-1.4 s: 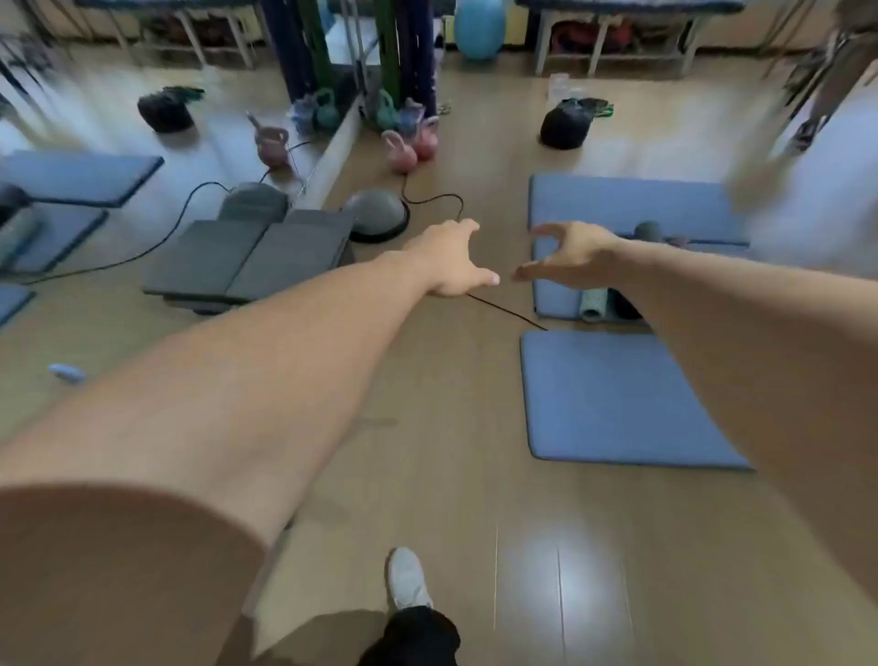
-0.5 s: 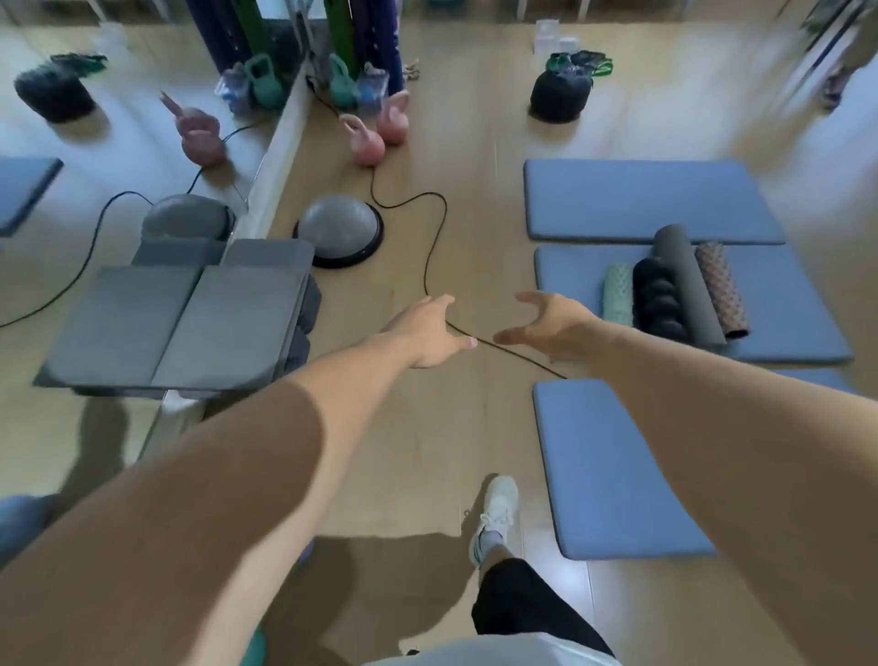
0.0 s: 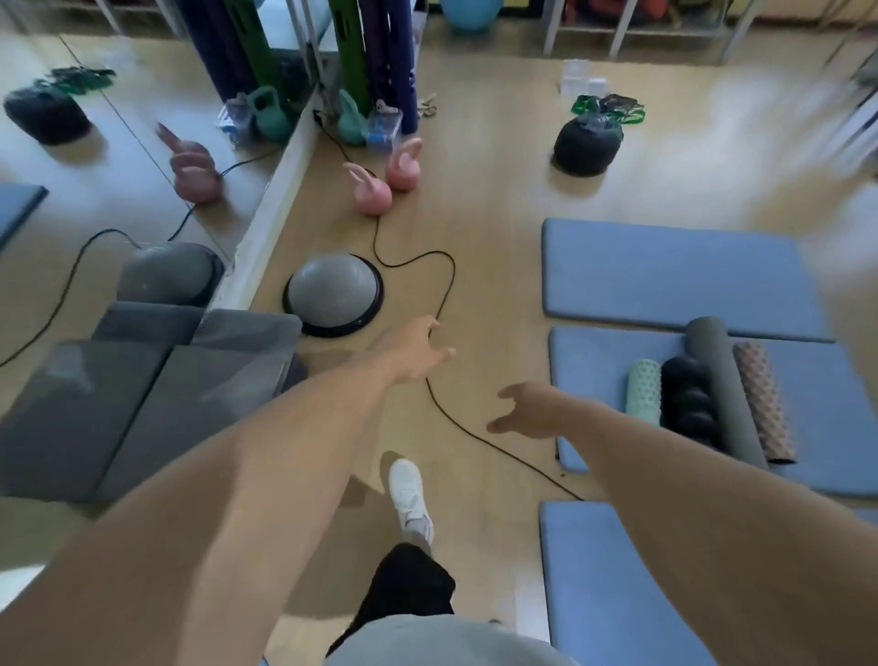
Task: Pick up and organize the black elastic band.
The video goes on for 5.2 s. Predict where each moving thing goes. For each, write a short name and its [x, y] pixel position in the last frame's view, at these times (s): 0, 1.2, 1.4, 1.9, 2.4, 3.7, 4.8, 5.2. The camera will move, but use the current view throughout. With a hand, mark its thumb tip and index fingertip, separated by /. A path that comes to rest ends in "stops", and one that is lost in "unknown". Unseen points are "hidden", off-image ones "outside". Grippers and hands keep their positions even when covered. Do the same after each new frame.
wide black elastic band: [617, 106] [617, 106] [617, 106] [617, 106] [617, 106] [609, 104] [607, 122] [599, 90]
left hand: [456, 348]/[436, 319] [497, 53]/[487, 53] [489, 38]/[481, 39] outside outside [619, 21]/[617, 27] [595, 65]/[597, 61] [602, 17]/[607, 23]
right hand: [484, 426]/[501, 390] [504, 74]/[513, 82] [500, 51]/[509, 59] outside outside [625, 21]/[621, 27] [602, 59]/[602, 56] [602, 44]/[603, 37]

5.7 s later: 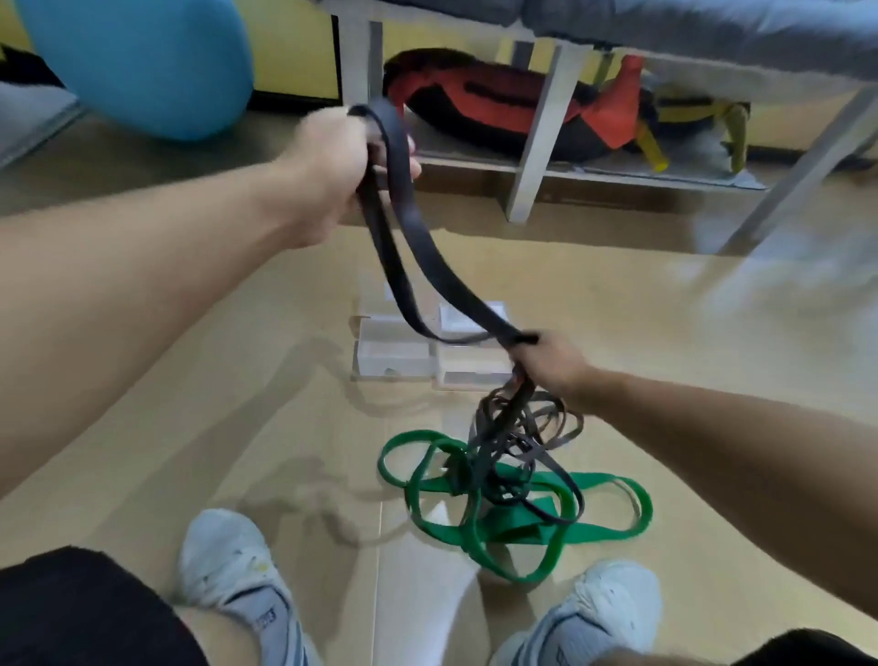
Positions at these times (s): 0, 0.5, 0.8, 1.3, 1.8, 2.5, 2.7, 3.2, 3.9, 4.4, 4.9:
wide black elastic band: [480, 323] [506, 310] [502, 368] [449, 417] [418, 414] [438, 389] [436, 387] [432, 387] [453, 389] [448, 387] [465, 398]
left hand: [369, 127]/[404, 146] [365, 275]/[390, 272] [390, 347]/[379, 323] [432, 323]/[413, 307] [424, 345]/[401, 346] [412, 315]/[415, 335] [407, 328]/[408, 335] [422, 322]/[416, 333] [435, 338]/[437, 342] [425, 339]/[427, 342] [431, 352]/[436, 359]
right hand: [508, 344]/[499, 353] [586, 254]/[603, 264] [602, 406]/[598, 368] [402, 387]/[404, 358] [397, 406]/[423, 364] [418, 372]/[433, 358] [416, 376]/[431, 358] [411, 367]/[425, 347] [423, 346]/[441, 319] [407, 355]/[431, 331] [414, 363]/[447, 322]

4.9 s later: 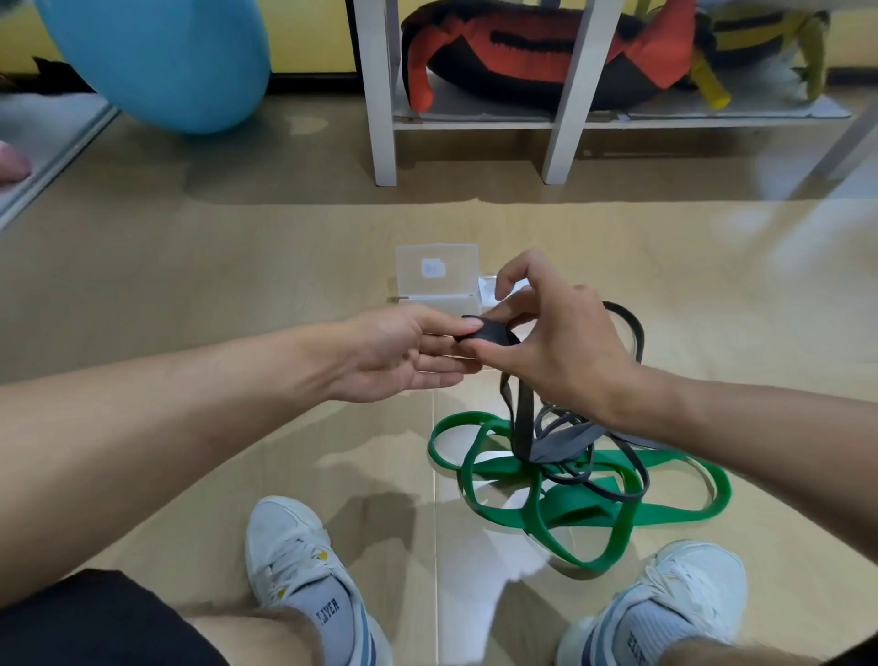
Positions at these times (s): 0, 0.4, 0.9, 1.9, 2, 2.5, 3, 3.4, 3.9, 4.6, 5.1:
wide black elastic band: [514, 378] [508, 406] [507, 377] [500, 412] [499, 415] [502, 384] [500, 392] [483, 359] stops
left hand: [485, 333]/[490, 340] [489, 357]/[482, 365] [482, 333]/[498, 353] [491, 372]/[486, 370] [487, 368]/[482, 369] [478, 346]/[485, 354] [487, 354]/[494, 362] [485, 347]/[493, 368] [489, 352]/[493, 366] [491, 363]/[498, 372] [495, 357]/[492, 380]
right hand: [467, 346]/[503, 298] [452, 375]/[472, 321] [462, 359]/[494, 332] [470, 379]/[477, 340] [465, 382]/[467, 340] [460, 365]/[500, 338] [459, 368]/[492, 331] [457, 376]/[490, 342] [462, 377]/[473, 347] [466, 379]/[472, 360] [467, 378]/[475, 361]

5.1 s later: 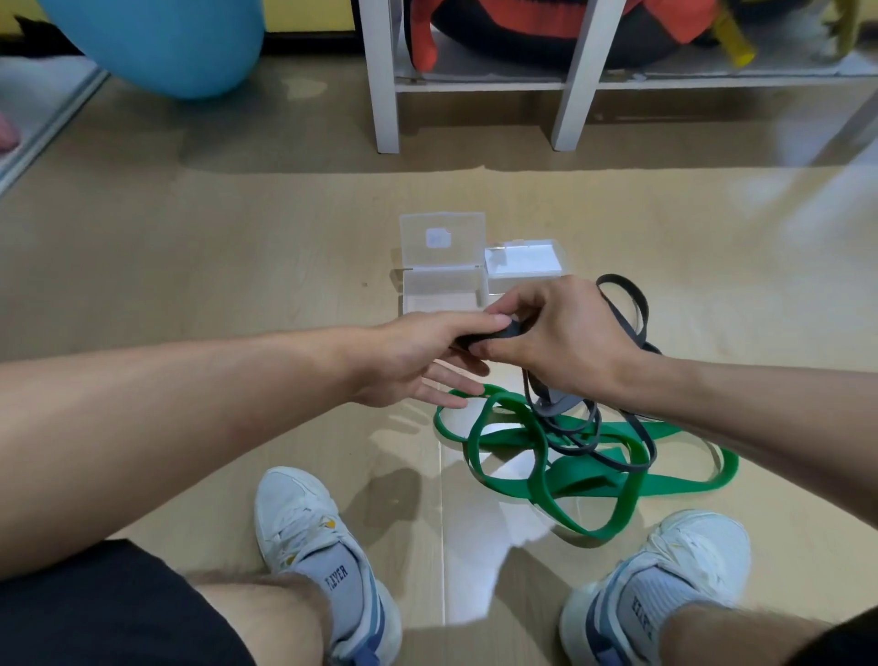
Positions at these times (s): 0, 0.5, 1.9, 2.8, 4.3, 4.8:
wide black elastic band: [497, 332] [503, 340] [481, 310] [474, 328] [472, 344] [476, 332]
left hand: [506, 324]/[502, 349] [513, 328]/[514, 349] [480, 268]/[490, 314] [484, 337]/[476, 321] [488, 355]/[483, 330] [481, 338]/[467, 325]
right hand: [476, 346]/[485, 329] [471, 345]/[456, 327] [483, 307]/[473, 299] [482, 337]/[506, 325] [496, 352]/[496, 343] [491, 335]/[486, 316]

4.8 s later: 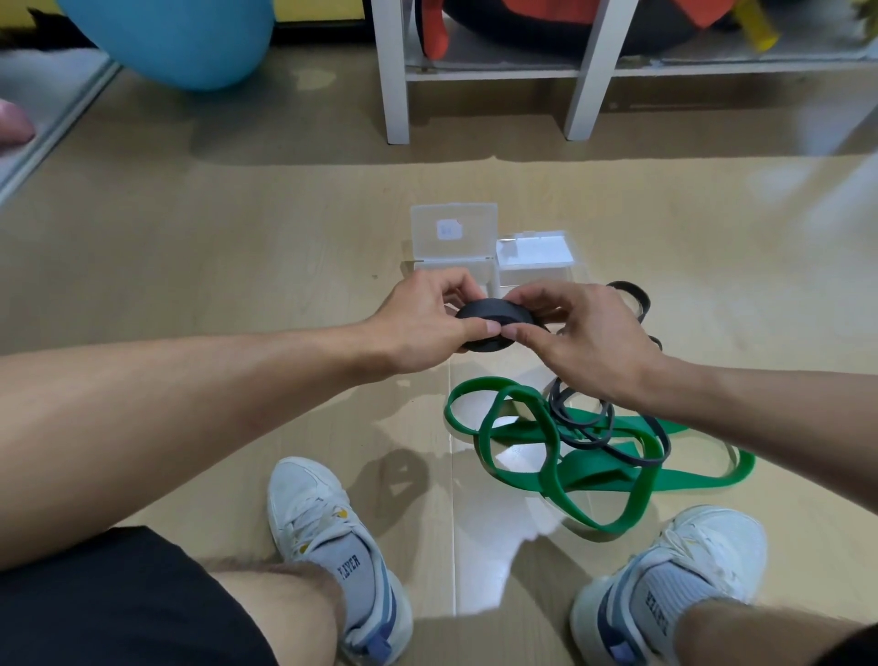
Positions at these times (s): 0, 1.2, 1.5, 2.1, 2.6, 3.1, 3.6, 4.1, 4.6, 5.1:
wide black elastic band: [491, 323] [495, 331] [491, 346] [489, 349] [491, 354] [495, 341] [493, 351] [484, 351] [484, 344] [468, 370]
left hand: [495, 329]/[482, 316] [469, 354]/[461, 332] [499, 359]/[490, 342] [489, 351]/[474, 335] [484, 361]/[477, 347] [477, 356]/[469, 332] [499, 350]/[504, 339] [504, 350]/[494, 340] [498, 335]/[485, 332] [477, 378]/[472, 366]
right hand: [506, 326]/[501, 307] [512, 343]/[527, 312] [507, 354]/[515, 329] [500, 348]/[517, 330] [503, 343]/[506, 328] [502, 344]/[524, 322] [499, 366]/[529, 335] [511, 355]/[524, 339] [505, 354]/[525, 337] [511, 363]/[508, 345]

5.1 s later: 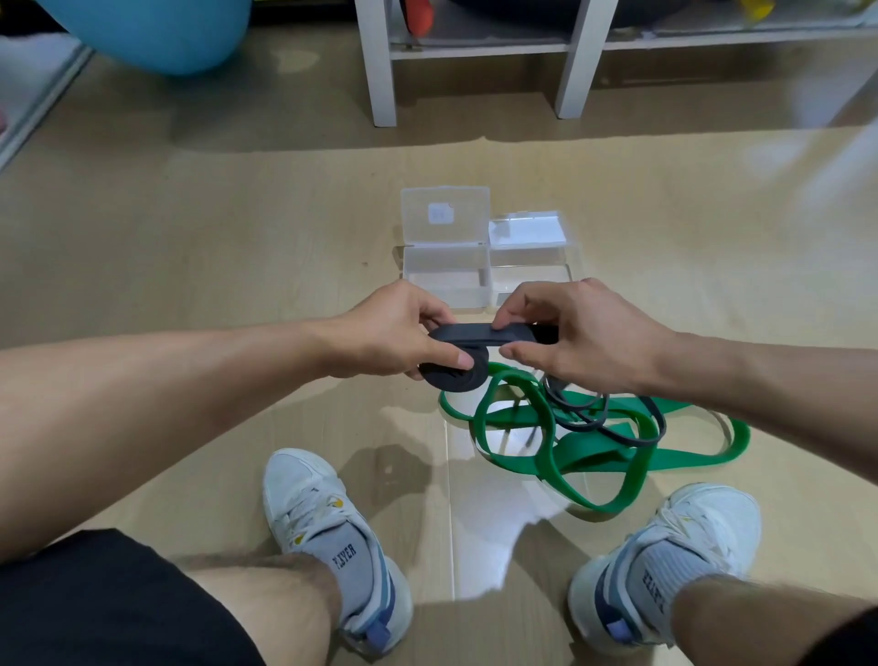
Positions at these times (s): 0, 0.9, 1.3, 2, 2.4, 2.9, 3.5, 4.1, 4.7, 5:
wide black elastic band: [458, 356] [485, 343] [477, 348] [482, 346] [483, 355] [485, 343] [481, 362] stops
left hand: [468, 363]/[462, 351] [503, 334]/[488, 323] [466, 334]/[464, 334] [468, 336]/[473, 328] [496, 363]/[484, 337] [480, 343]/[462, 338] [489, 370]/[496, 348] [499, 363]/[495, 340] [481, 347]/[478, 344] [497, 352]/[485, 346]
right hand: [502, 347]/[499, 328] [499, 334]/[499, 313] [484, 338]/[499, 316] [493, 344]/[516, 321] [502, 360]/[518, 343] [506, 357]/[532, 333] [498, 369]/[510, 350] [504, 367]/[526, 342] [508, 362]/[522, 332] [507, 360]/[521, 336]

